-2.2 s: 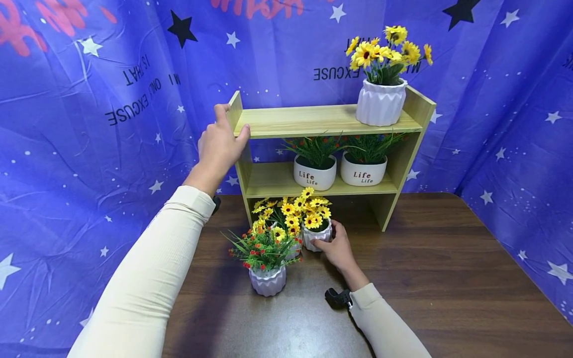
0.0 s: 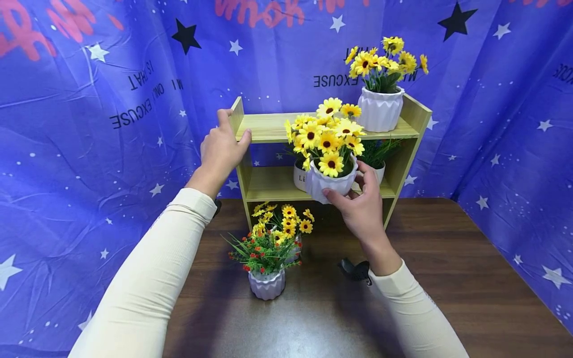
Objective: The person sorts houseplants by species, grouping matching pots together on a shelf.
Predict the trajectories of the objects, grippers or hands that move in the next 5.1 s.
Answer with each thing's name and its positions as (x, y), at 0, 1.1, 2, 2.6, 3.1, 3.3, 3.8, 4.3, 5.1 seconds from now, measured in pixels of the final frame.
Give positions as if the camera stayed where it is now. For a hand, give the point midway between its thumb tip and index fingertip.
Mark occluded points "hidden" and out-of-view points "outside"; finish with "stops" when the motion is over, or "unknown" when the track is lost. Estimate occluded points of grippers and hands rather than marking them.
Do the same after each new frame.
yellow daisies in white ribbed pot: (331, 170) (341, 109) (327, 101) stops
right hand: (338, 174) (347, 116) (333, 105) (332, 103) (339, 109) (342, 128) (340, 186) (325, 228) (301, 265)

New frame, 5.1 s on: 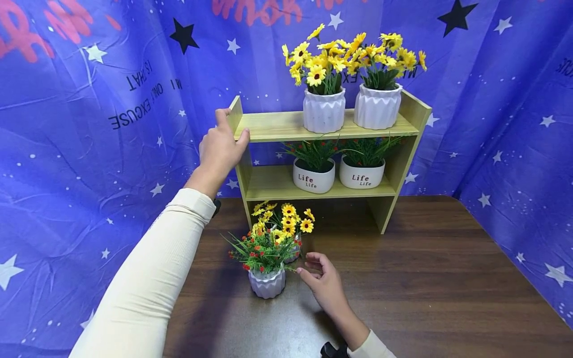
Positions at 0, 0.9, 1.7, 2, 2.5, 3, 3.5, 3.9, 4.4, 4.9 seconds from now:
red flowering plant in white ribbed pot: (266, 270) (266, 270) (259, 265) (257, 262) (254, 260) (256, 263) (257, 264) (259, 254) (269, 219) (272, 191)
right hand: (301, 263) (288, 281) (268, 273) (263, 270) (258, 269) (259, 269) (261, 269) (265, 257) (273, 222) (274, 195)

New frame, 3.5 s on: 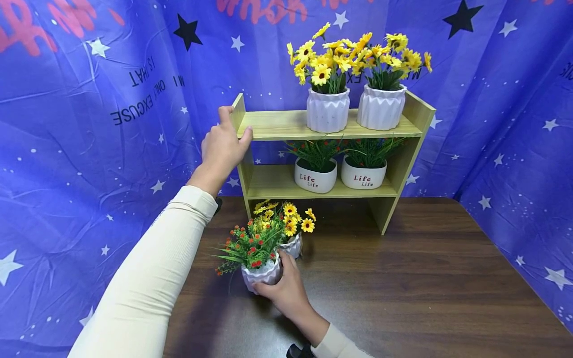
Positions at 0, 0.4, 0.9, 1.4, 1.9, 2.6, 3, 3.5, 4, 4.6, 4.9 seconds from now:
red flowering plant in white ribbed pot: (259, 264) (261, 253) (272, 218) (274, 190) (269, 182) (269, 172) stops
right hand: (262, 268) (267, 257) (276, 222) (276, 194) (270, 184) (271, 170) (281, 176) (297, 223) (293, 247) (289, 245) (286, 243)

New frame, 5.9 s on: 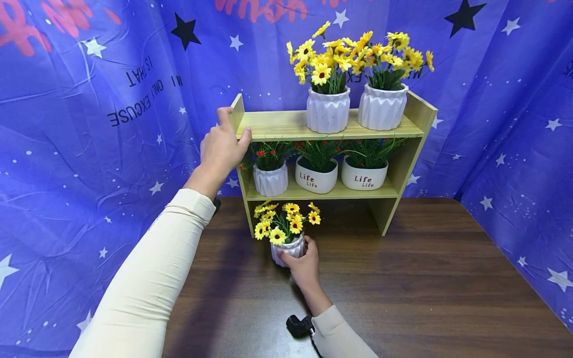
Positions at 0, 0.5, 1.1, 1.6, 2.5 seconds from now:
yellow daisies in white ribbed pot: (287, 240) (292, 235) (301, 201) (291, 129) (267, 102)
right hand: (290, 247) (294, 241) (307, 204) (298, 135) (272, 106)

